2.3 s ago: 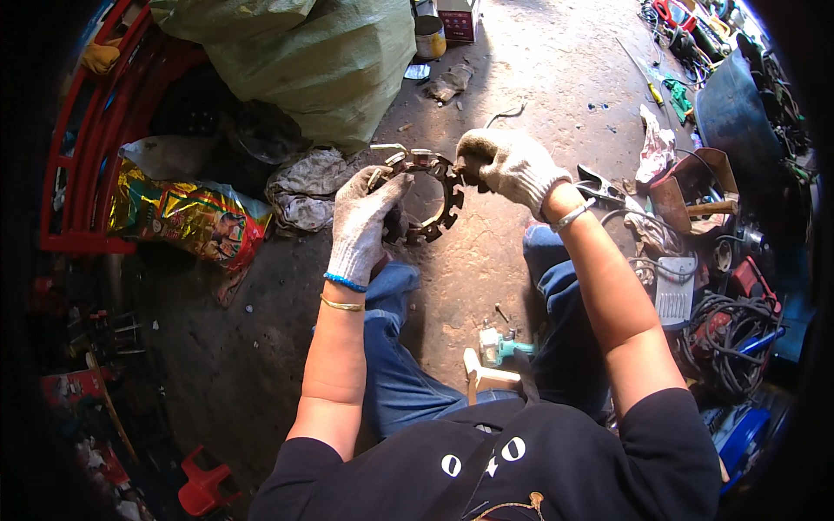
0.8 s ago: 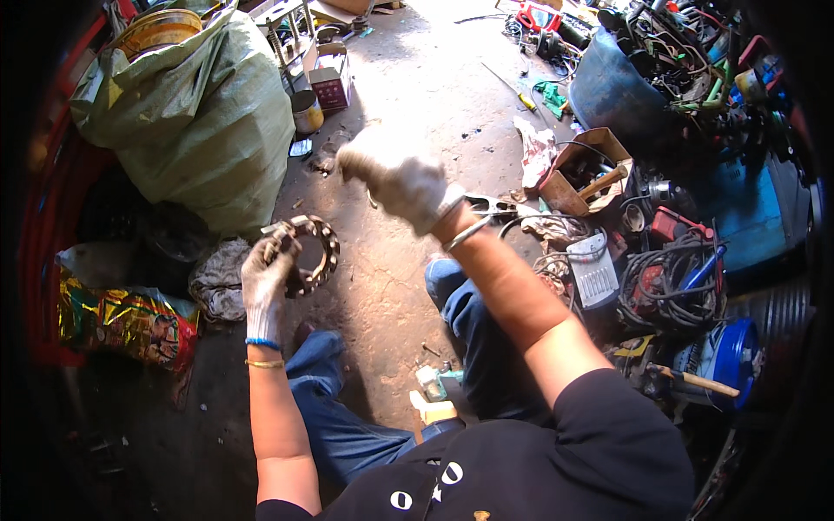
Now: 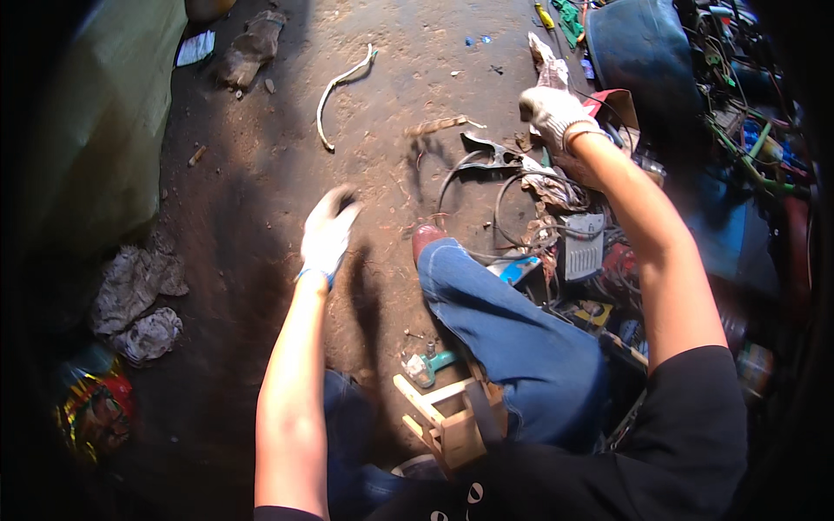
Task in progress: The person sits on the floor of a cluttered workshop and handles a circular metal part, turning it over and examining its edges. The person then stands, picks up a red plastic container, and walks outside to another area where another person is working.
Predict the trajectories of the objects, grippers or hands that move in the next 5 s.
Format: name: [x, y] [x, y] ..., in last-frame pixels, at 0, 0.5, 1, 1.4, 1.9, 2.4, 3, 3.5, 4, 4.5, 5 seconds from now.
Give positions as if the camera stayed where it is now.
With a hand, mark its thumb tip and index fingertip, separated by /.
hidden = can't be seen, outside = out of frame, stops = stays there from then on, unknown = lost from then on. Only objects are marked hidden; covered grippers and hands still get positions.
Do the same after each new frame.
notched circular metal ring: [437, 126] [508, 120] [508, 120] [508, 120] [508, 120] [508, 120] [508, 120] [508, 120] [508, 120] [508, 120] hidden
red cut-open plastic jug: hidden hidden hidden hidden hidden hidden hidden hidden [751, 399] [751, 399] [755, 341]
left hand: [356, 207]/[350, 191] [208, 444]/[203, 431] [656, 94]/[621, 66] [685, 237]/[658, 200] [617, 131]/[580, 142] [645, 244]/[636, 235] [571, 436]/[569, 427] [608, 431]/[605, 421] [581, 461]/[573, 453] [666, 440]/[674, 425] [695, 416]/[706, 404]
right hand: [530, 112]/[526, 114] [590, 340]/[578, 319] [637, 429]/[629, 422] outside/[472, 516] outside outside outside outside [615, 503]/[617, 498] [709, 440]/[711, 432] [747, 354]/[749, 348]

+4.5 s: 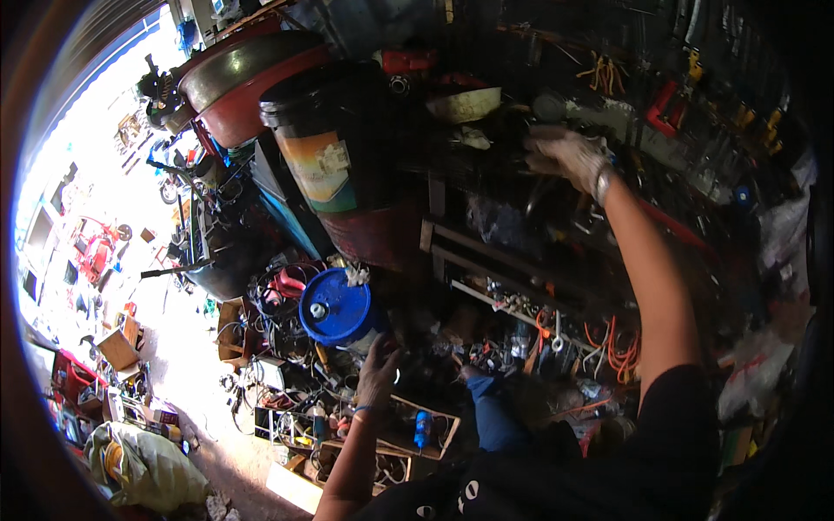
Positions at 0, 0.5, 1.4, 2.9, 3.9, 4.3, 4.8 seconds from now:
red cut-open plastic jug: [405, 61] [402, 66] [450, 70] [416, 214] outside outside outside
left hand: [398, 356]/[382, 336] [456, 229]/[434, 206] [464, 176]/[427, 169] [432, 280]/[394, 274] outside outside outside
right hand: [535, 141]/[527, 135] [431, 66]/[421, 69] [494, 84]/[478, 81] [458, 130]/[444, 125] outside outside outside

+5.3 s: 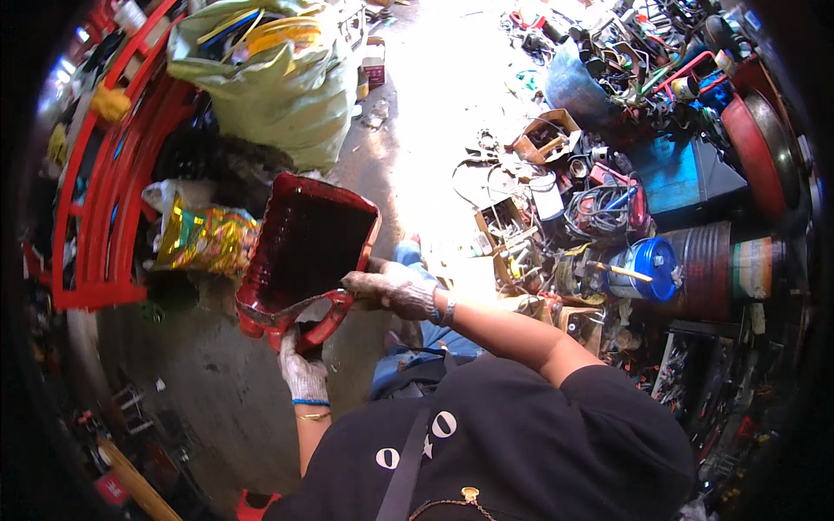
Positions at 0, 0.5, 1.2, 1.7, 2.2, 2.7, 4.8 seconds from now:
red cut-open plastic jug: [308, 260] [356, 85] outside outside outside outside outside
left hand: [290, 328]/[291, 321] [319, 125]/[323, 124] outside outside outside outside outside
right hand: [355, 277]/[347, 272] [505, 114]/[503, 116] [544, 130]/[544, 135] [541, 42]/[542, 46] outside outside outside

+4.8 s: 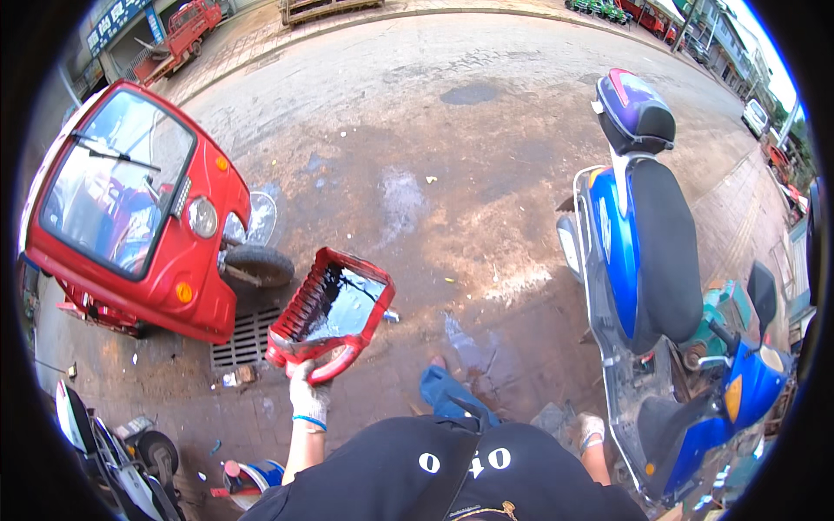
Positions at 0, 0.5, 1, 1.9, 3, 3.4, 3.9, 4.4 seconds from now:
red cut-open plastic jug: [332, 313] [378, 180] [428, 110] [441, 76] [457, 38] [456, 28] [457, 19] [455, 6]
left hand: [308, 362]/[304, 351] [365, 204]/[362, 207] [417, 122]/[416, 126] [434, 75]/[433, 78] [455, 36]/[454, 39] [455, 26]/[453, 29] [456, 17]/[454, 20] [454, 4]/[452, 7]
right hand: [568, 427]/[572, 416] [524, 189]/[523, 189] [518, 141]/[517, 145] [540, 113]/[543, 118] [539, 56]/[538, 58] [517, 32]/[519, 34] [519, 24]/[519, 26] [506, 13]/[508, 16]

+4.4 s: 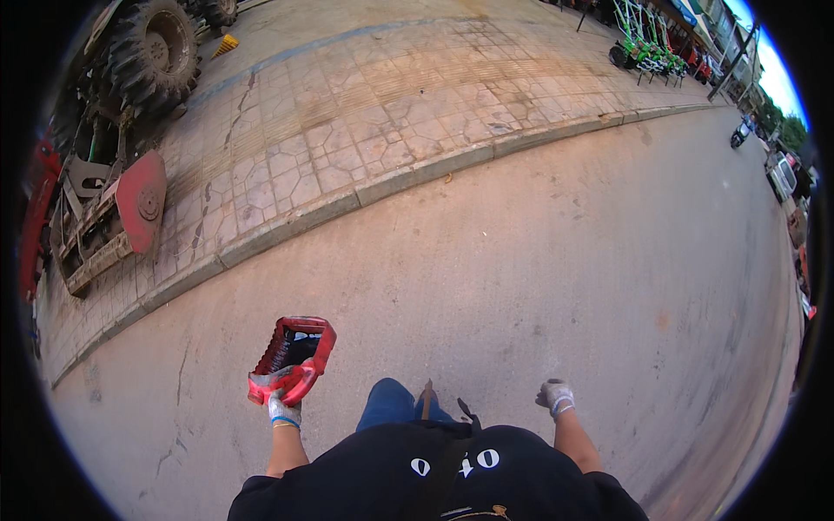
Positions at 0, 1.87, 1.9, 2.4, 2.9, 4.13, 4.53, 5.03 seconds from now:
red cut-open plastic jug: [292, 359] [440, 26] [441, 23] outside outside outside outside outside
left hand: [280, 387]/[278, 379] [428, 27]/[428, 29] [431, 23]/[431, 26] outside outside outside outside outside
right hand: [541, 384]/[544, 380] [541, 62]/[542, 65] [539, 58]/[541, 61] [513, 8]/[516, 11] [528, 23]/[529, 26] outside outside outside

